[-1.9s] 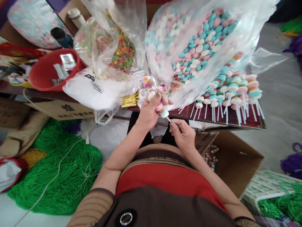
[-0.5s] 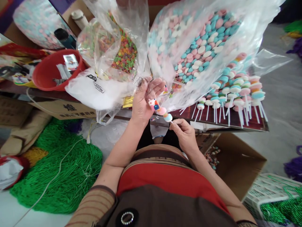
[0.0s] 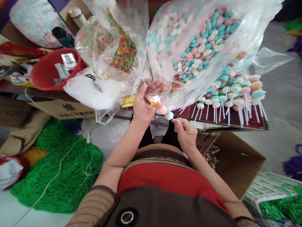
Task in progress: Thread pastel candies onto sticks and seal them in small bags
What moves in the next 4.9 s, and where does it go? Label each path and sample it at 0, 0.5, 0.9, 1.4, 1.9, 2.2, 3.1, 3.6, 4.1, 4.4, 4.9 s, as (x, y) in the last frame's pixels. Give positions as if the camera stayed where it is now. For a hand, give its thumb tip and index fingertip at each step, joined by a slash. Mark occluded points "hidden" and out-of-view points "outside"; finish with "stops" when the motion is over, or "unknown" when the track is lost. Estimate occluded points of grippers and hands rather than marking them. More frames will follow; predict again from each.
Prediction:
pastel candy skewer: (162, 109) (167, 107) (169, 106) (167, 108) (163, 108) (166, 108) (160, 106) (164, 106) (164, 109) (163, 108) (163, 113)
small clear printed candy bag: (150, 95) (149, 88) (153, 98) (153, 97) (142, 83) (149, 87) (146, 91) (157, 94) (158, 97) (158, 100) (160, 108)
left hand: (141, 82)/(151, 81) (159, 82)/(163, 84) (169, 97)/(171, 96) (164, 86)/(167, 95) (150, 77)/(155, 81) (168, 88)/(168, 95) (148, 75)/(154, 80) (157, 91)/(165, 89) (167, 96)/(167, 100) (146, 82)/(152, 80) (158, 90)/(160, 89)
right hand: (175, 120)/(173, 123) (176, 120)/(174, 123) (173, 117)/(170, 122) (173, 118)/(171, 119) (175, 118)/(171, 120) (175, 119)/(171, 121) (170, 118)/(168, 119) (169, 117)/(164, 123) (167, 118)/(163, 120) (171, 120)/(165, 118) (166, 122)/(165, 123)

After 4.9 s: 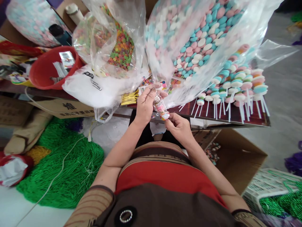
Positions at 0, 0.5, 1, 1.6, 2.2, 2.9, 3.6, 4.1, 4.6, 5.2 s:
pastel candy skewer: (162, 110) (167, 104) (164, 120) (164, 121) (162, 121) (161, 105) (164, 108) (165, 109) (163, 109) (164, 106)
small clear printed candy bag: (159, 105) (164, 96) (170, 109) (169, 111) (167, 112) (156, 93) (161, 98) (161, 101) (159, 101) (157, 102)
left hand: (156, 87)/(158, 86) (157, 88)/(160, 84) (168, 112)/(168, 115) (170, 111)/(166, 117) (172, 110)/(166, 118) (157, 87)/(160, 91) (164, 99)/(161, 89) (156, 90)/(157, 90) (153, 89)/(152, 94) (149, 91)/(147, 98)
right hand: (165, 120)/(164, 120) (167, 114)/(167, 115) (180, 105)/(177, 98) (173, 108)/(173, 98) (174, 105)/(172, 98) (167, 116)/(164, 110) (167, 118)/(165, 116) (167, 119)/(169, 125) (169, 119)/(169, 128) (180, 114)/(180, 115)

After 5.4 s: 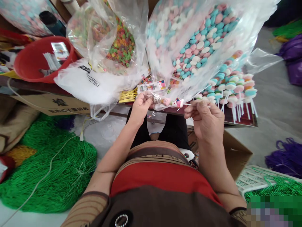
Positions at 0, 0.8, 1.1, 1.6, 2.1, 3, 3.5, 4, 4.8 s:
pastel candy skewer: (174, 103) (167, 106) (163, 113) (162, 126) (161, 128) (165, 129) (166, 124) (159, 129) (165, 121)
small clear printed candy bag: (164, 101) (164, 106) (162, 115) (161, 128) (161, 131) (166, 132) (166, 127) (157, 133) (163, 121)
left hand: (153, 94)/(151, 93) (171, 109)/(171, 102) (166, 98)/(164, 100) (165, 110)/(166, 113) (165, 112)/(164, 116) (167, 116)/(165, 119) (170, 119)/(166, 120) (166, 122)/(162, 119) (167, 125)/(167, 121)
right hand: (198, 101)/(191, 106) (181, 101)/(175, 104) (173, 104)/(171, 99) (168, 119)/(167, 117) (166, 122)/(165, 124) (170, 118)/(169, 120) (171, 116)/(170, 118) (167, 122)/(164, 122) (175, 114)/(177, 110)

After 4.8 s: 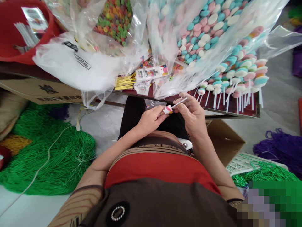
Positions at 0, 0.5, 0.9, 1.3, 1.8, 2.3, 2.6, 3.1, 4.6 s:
pastel candy skewer: (166, 111) (165, 115) (163, 117) (170, 104) (156, 103) (156, 107) (155, 107) (155, 107) (161, 93)
small clear printed candy bag: (164, 111) (163, 115) (161, 116) (167, 104) (152, 97) (152, 99) (150, 98) (150, 99) (158, 87)
left hand: (168, 115)/(167, 111) (168, 111)/(164, 113) (167, 110)/(164, 116) (167, 108)/(163, 109) (154, 89)/(157, 99) (157, 93)/(156, 104) (157, 93)/(156, 104) (159, 93)/(156, 104) (159, 101)/(158, 108)
right hand: (178, 103)/(180, 99) (175, 108)/(176, 105) (168, 115)/(170, 116) (179, 105)/(181, 106) (172, 108)/(168, 109) (164, 108)/(159, 108) (162, 108)/(159, 108) (161, 107)/(161, 109) (168, 107)/(165, 103)

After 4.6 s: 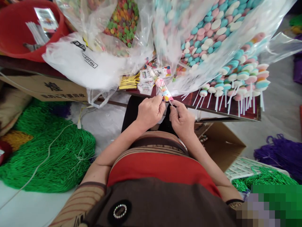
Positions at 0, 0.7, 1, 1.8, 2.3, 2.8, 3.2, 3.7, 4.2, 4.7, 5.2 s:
pastel candy skewer: (165, 93) (162, 95) (160, 94) (156, 98) (160, 97) (167, 96) (164, 96) (159, 91) (166, 89) (158, 95) (163, 98)
small clear printed candy bag: (161, 87) (159, 92) (158, 91) (152, 95) (158, 95) (166, 95) (162, 92) (157, 85) (166, 85) (155, 93) (162, 94)
left hand: (163, 100)/(161, 107) (165, 103)/(164, 107) (167, 103)/(165, 107) (168, 105)/(165, 109) (170, 105)/(166, 111) (173, 105)/(168, 107) (163, 91)/(165, 96) (158, 85)/(158, 91) (168, 103)/(164, 106) (164, 106)/(164, 108) (160, 103)/(160, 106)
right hand: (171, 107)/(168, 103) (170, 111)/(164, 104) (170, 109)/(165, 100) (170, 106)/(166, 104) (173, 105)/(169, 104) (177, 101)/(175, 99) (172, 107)/(169, 105) (165, 111)/(160, 113) (165, 107)/(162, 107) (168, 105)/(166, 102) (165, 106)/(163, 94)

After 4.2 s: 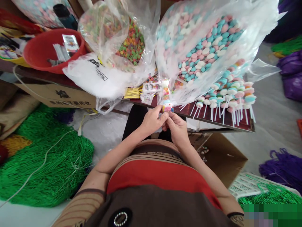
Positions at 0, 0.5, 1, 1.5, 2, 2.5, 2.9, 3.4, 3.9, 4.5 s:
pastel candy skewer: (166, 100) (159, 105) (163, 107) (163, 105) (164, 108) (161, 115) (162, 115) (160, 117) (159, 124) (156, 128)
small clear printed candy bag: (166, 96) (156, 103) (162, 104) (162, 102) (163, 106) (160, 112) (161, 113) (159, 114) (158, 121) (156, 125)
left hand: (167, 112)/(164, 114) (164, 114)/(164, 117) (161, 111)/(161, 115) (167, 114)/(165, 118) (159, 111)/(159, 109) (154, 97)/(153, 99) (153, 97)/(153, 97) (150, 94)/(154, 98) (155, 102)/(157, 103) (154, 109)/(157, 105)
right hand: (164, 115)/(162, 115) (168, 114)/(166, 111) (165, 114)/(163, 103) (169, 113)/(161, 106) (168, 110)/(166, 109) (163, 122)/(164, 115) (168, 122)/(164, 115) (164, 122)/(164, 118) (161, 134)/(161, 124) (156, 139)/(155, 125)

